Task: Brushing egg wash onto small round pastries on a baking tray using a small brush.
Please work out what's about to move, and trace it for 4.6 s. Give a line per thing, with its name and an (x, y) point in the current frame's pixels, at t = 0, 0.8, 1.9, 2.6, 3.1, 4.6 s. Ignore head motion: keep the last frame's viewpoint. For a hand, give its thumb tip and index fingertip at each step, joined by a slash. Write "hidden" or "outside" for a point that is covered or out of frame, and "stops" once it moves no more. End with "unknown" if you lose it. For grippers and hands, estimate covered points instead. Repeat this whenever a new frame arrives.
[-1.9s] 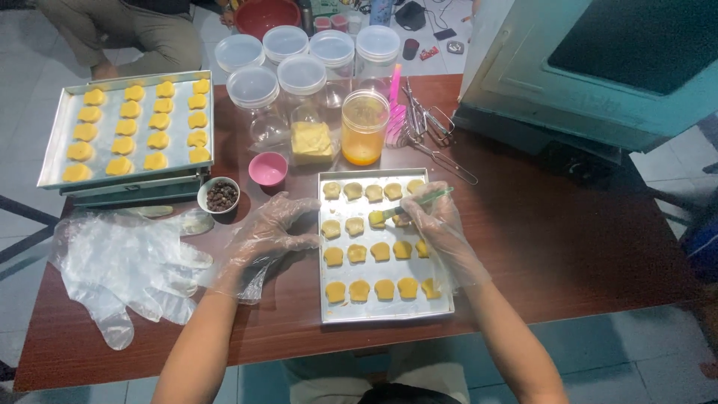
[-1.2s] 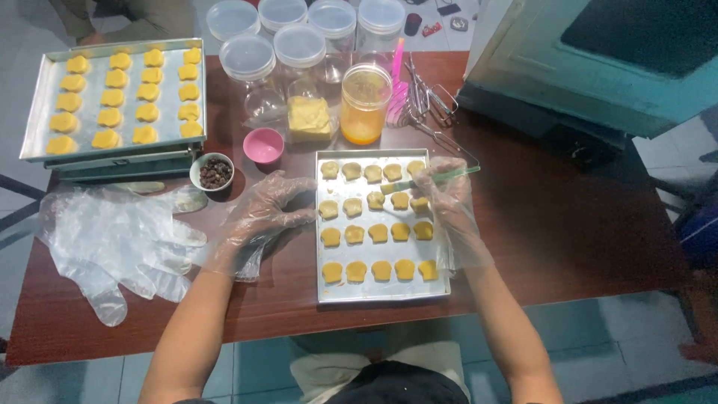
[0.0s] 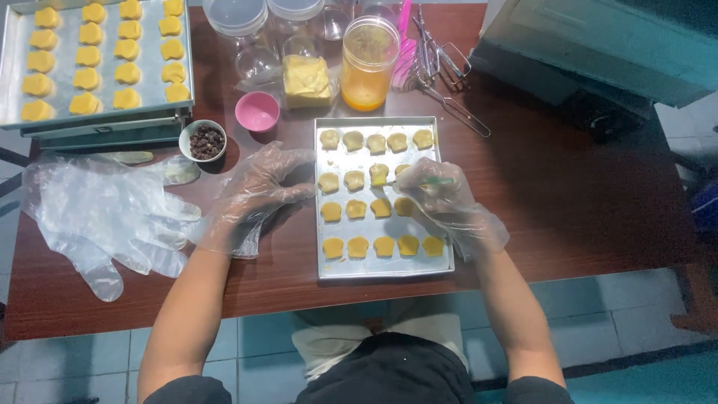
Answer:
small green-handled pastry brush: (414, 181) (422, 184) (413, 176) (417, 168) (423, 166) (418, 173)
right hand: (412, 170)/(405, 176) (409, 186)/(417, 193) (391, 172)/(397, 180) (406, 179)/(406, 181) (399, 168)/(401, 172) (402, 172)/(406, 173)

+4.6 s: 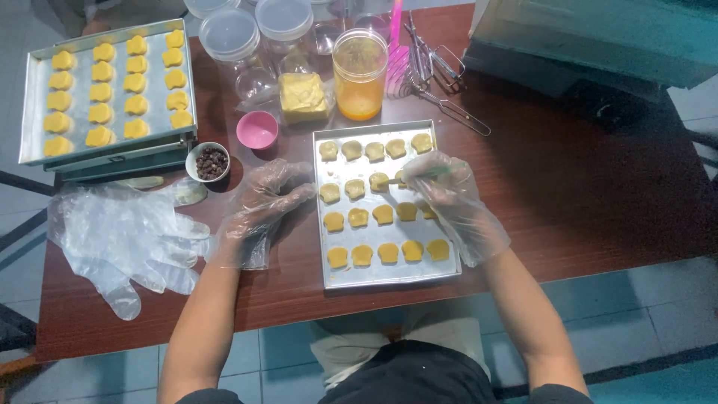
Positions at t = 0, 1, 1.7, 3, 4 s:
right hand: (396, 178)/(400, 178) (396, 181)/(416, 184) (397, 172)/(403, 175) (405, 164)/(412, 163) (391, 178)/(397, 178)

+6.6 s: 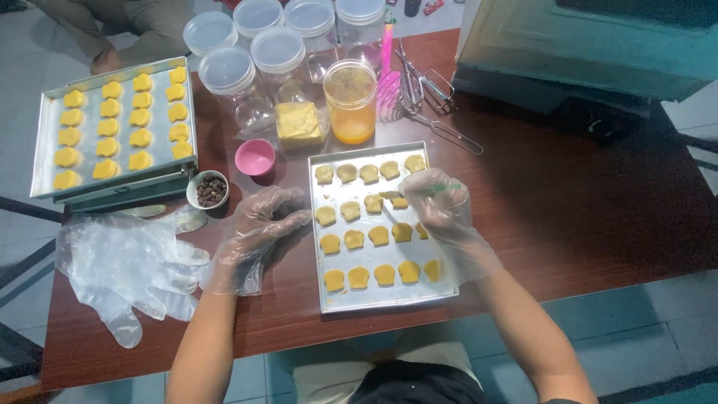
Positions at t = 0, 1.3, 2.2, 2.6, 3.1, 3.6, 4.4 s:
small green-handled pastry brush: (420, 191) (406, 201) (404, 191) (448, 169) (466, 167) (441, 177) (437, 181)
left hand: (324, 227)/(322, 208) (327, 234)/(326, 214) (309, 222)/(311, 211) (312, 229)/(314, 215) (313, 237)/(314, 220) (315, 238)/(313, 220) (312, 243)/(313, 219)
right hand: (403, 191)/(407, 188) (390, 198)/(395, 203) (395, 192)/(398, 187) (428, 163)/(440, 160) (441, 164)/(460, 163) (411, 177)/(429, 173) (401, 184)/(419, 180)

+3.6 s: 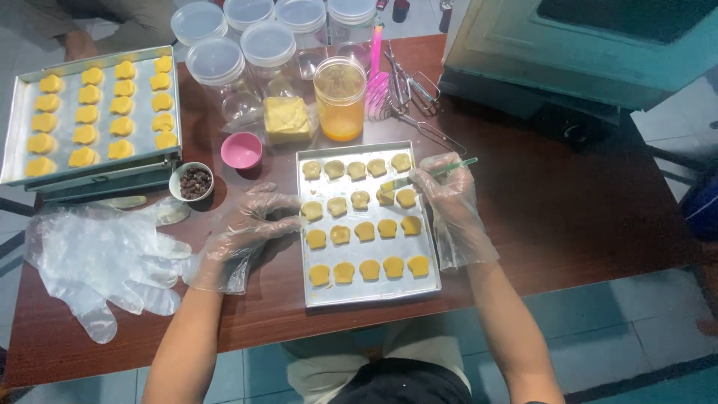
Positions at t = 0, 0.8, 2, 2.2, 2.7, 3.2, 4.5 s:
small green-handled pastry brush: (430, 173) (426, 176) (413, 189) (410, 206) (420, 193) (411, 202) (402, 206)
right hand: (401, 172)/(418, 168) (391, 178)/(408, 174) (407, 183)/(414, 184) (402, 205)/(407, 213) (409, 192)/(412, 201) (405, 195)/(412, 206) (393, 209)/(399, 219)

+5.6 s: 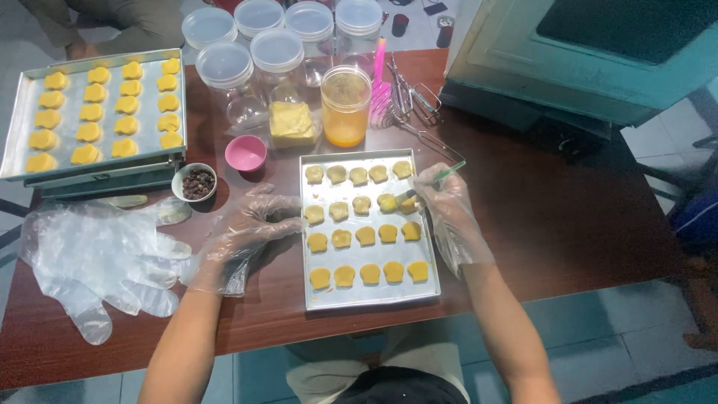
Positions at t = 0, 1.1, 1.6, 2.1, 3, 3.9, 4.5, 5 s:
small green-handled pastry brush: (424, 185) (426, 182) (409, 203) (417, 199) (427, 183) (452, 178) (440, 183) (436, 204)
right hand: (400, 180)/(410, 183) (406, 183)/(412, 180) (401, 204)/(405, 209) (399, 206)/(413, 210) (401, 183)/(414, 188) (433, 172)/(443, 176) (414, 179)/(426, 184) (420, 203)/(435, 216)

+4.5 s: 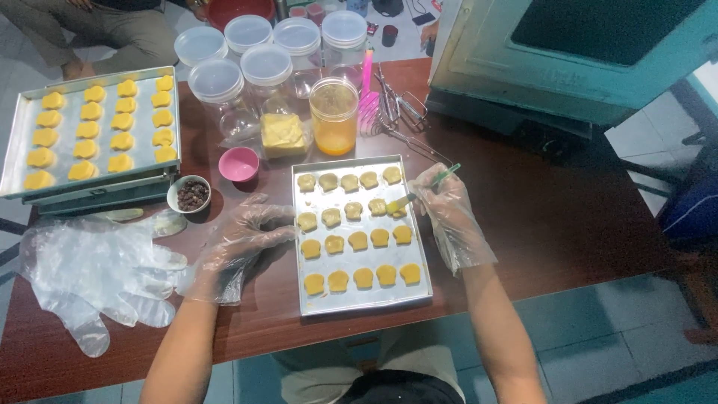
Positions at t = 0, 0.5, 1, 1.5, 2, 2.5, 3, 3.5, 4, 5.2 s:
small green-handled pastry brush: (425, 187) (421, 207) (433, 186) (417, 145) (343, 87) (338, 91) (334, 81) (344, 83) (361, 83) (429, 174)
right hand: (400, 184)/(412, 189) (406, 207)/(420, 219) (401, 194)/(412, 198) (402, 142)/(411, 137) (342, 104)/(337, 105) (338, 101)/(343, 112) (342, 59)/(340, 68) (335, 76)/(334, 80) (345, 62)/(354, 61) (424, 167)/(430, 159)

